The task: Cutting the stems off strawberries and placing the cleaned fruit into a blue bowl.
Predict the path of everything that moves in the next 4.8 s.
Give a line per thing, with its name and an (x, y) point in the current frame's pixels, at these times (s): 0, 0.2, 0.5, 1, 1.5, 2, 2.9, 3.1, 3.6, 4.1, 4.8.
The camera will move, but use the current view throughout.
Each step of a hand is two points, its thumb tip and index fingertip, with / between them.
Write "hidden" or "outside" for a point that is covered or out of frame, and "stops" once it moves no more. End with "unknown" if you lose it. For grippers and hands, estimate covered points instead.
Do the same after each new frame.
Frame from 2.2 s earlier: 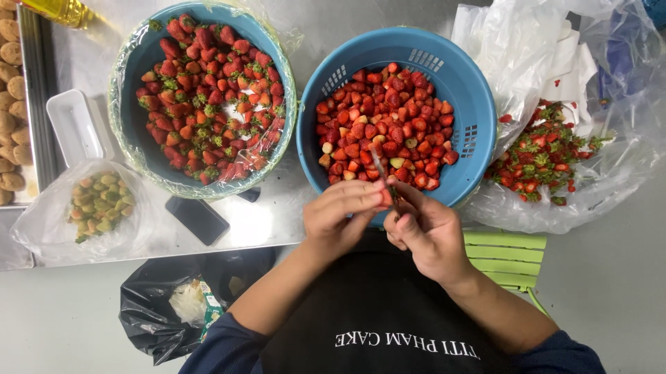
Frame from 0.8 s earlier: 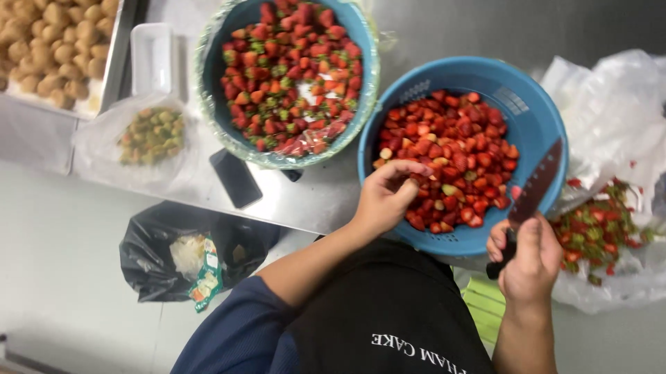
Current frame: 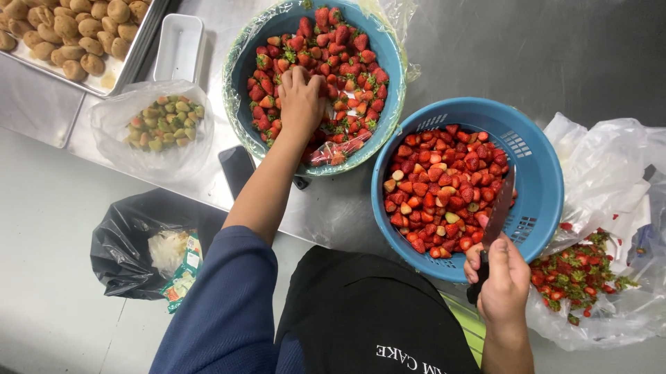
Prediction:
black-handled knife with perforated blade: (496, 221) (496, 221) (453, 229) (437, 249) (448, 248) (444, 252) (437, 267) (439, 264) (537, 266) (586, 263) (498, 250)
red strawberry: hidden hidden (396, 175) (436, 234) (430, 239) (437, 237) (441, 244) (454, 245) (443, 243) (458, 235) (452, 245)
left hand: (321, 99)/(320, 80) (329, 90)/(322, 74) (391, 191)/(393, 166) (422, 240)/(432, 222) (422, 245)/(428, 227) (424, 248)/(430, 231) (432, 253)/(436, 236) (440, 252)/(445, 241) (433, 243)/(442, 227) (445, 236)/(461, 217) (438, 256)/(451, 222)
right hand: (502, 239)/(483, 220) (501, 242)/(483, 220) (468, 256)/(464, 213) (462, 278)/(450, 228) (469, 277)/(448, 233) (466, 279)/(451, 237) (454, 292)/(455, 242) (451, 293)/(458, 245) (531, 285)/(541, 255) (585, 282)/(561, 277) (505, 275)/(490, 242)

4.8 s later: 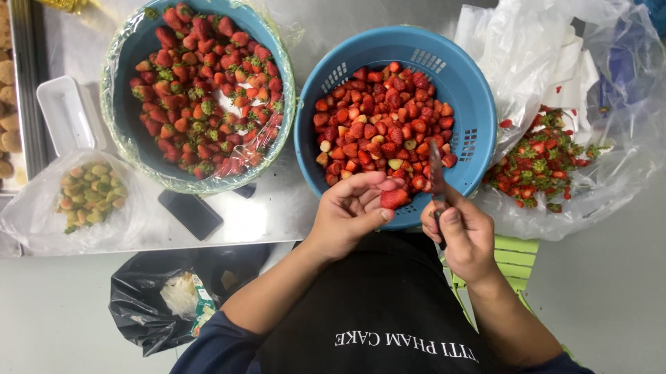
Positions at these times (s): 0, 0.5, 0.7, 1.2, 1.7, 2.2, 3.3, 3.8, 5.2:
black-handled knife with perforated blade: (437, 185) (461, 172) (456, 171) (440, 169) (391, 188) (374, 205) (554, 141) (507, 139) (367, 220)
red strawberry: hidden hidden hidden (220, 129) (349, 169) (373, 187) (378, 154) hidden hidden
left hand: (384, 215)/(383, 176) (250, 123)/(254, 109) (214, 129)/(217, 127) (221, 140)/(215, 123) (350, 186)/(344, 159) (362, 204)/(359, 186) (357, 158)/(367, 147) (205, 150)/(195, 149) (353, 208)/(353, 194)
right hand: (448, 210)/(429, 180) (467, 195)/(446, 185) (462, 191)/(441, 178) (448, 189)/(427, 183) (410, 213)/(394, 170) (393, 233)/(386, 180) (573, 157)/(547, 157) (521, 147)/(493, 149) (389, 242)/(383, 188)

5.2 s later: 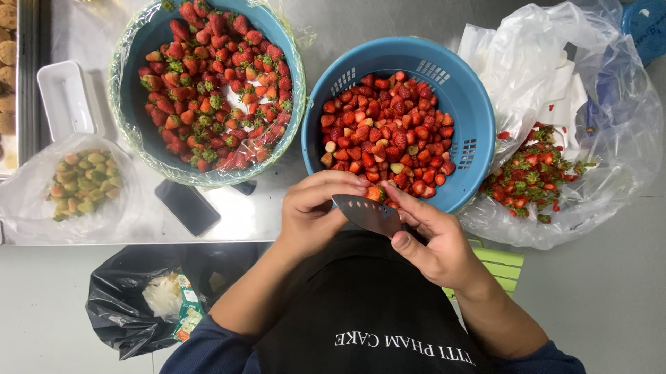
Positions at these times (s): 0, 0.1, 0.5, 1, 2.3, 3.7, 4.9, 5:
black-handled knife with perforated blade: (373, 216) (371, 217) (381, 210) (469, 161) (458, 192) (378, 206) (536, 166) (485, 181)
red strawberry: (376, 194) (374, 194) (376, 186) (378, 178) hidden hidden hidden hidden
left hand: (358, 204)/(360, 189) (359, 205)/(360, 190) (367, 208)/(368, 200) (363, 179)/(376, 163) (213, 135)/(214, 135) (372, 198)/(375, 181) (379, 192)/(384, 163) (378, 192)/(387, 164)
right hand: (394, 237)/(389, 186) (393, 237)/(388, 186) (396, 239)/(390, 189) (474, 187)/(463, 176) (465, 220)/(468, 195) (393, 230)/(397, 181) (550, 177)/(524, 157) (491, 197)/(483, 167)

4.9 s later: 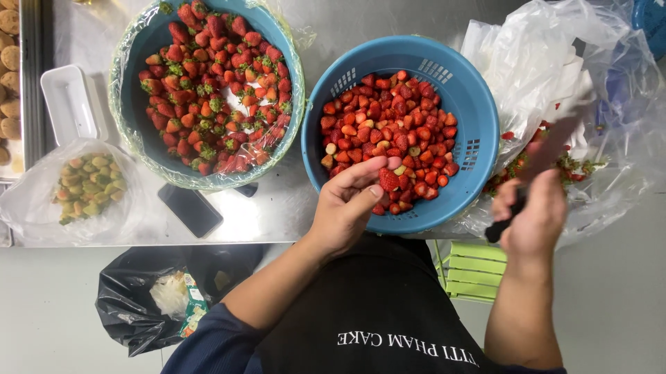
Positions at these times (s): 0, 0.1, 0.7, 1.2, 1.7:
black-handled knife with perforated blade: (541, 161) (488, 177) (381, 225) (383, 215) (570, 153)
red strawberry: (388, 180) (389, 180) (388, 199) (401, 199) (382, 182)
left hand: (379, 190)/(384, 161) (378, 190)/(387, 161) (382, 210)/(386, 190) (395, 221)/(394, 200) (378, 196)/(383, 166)
right hand: (556, 172)/(529, 152) (493, 194)/(486, 163) (399, 243)/(404, 187) (396, 239)/(406, 192) (576, 175)/(537, 150)

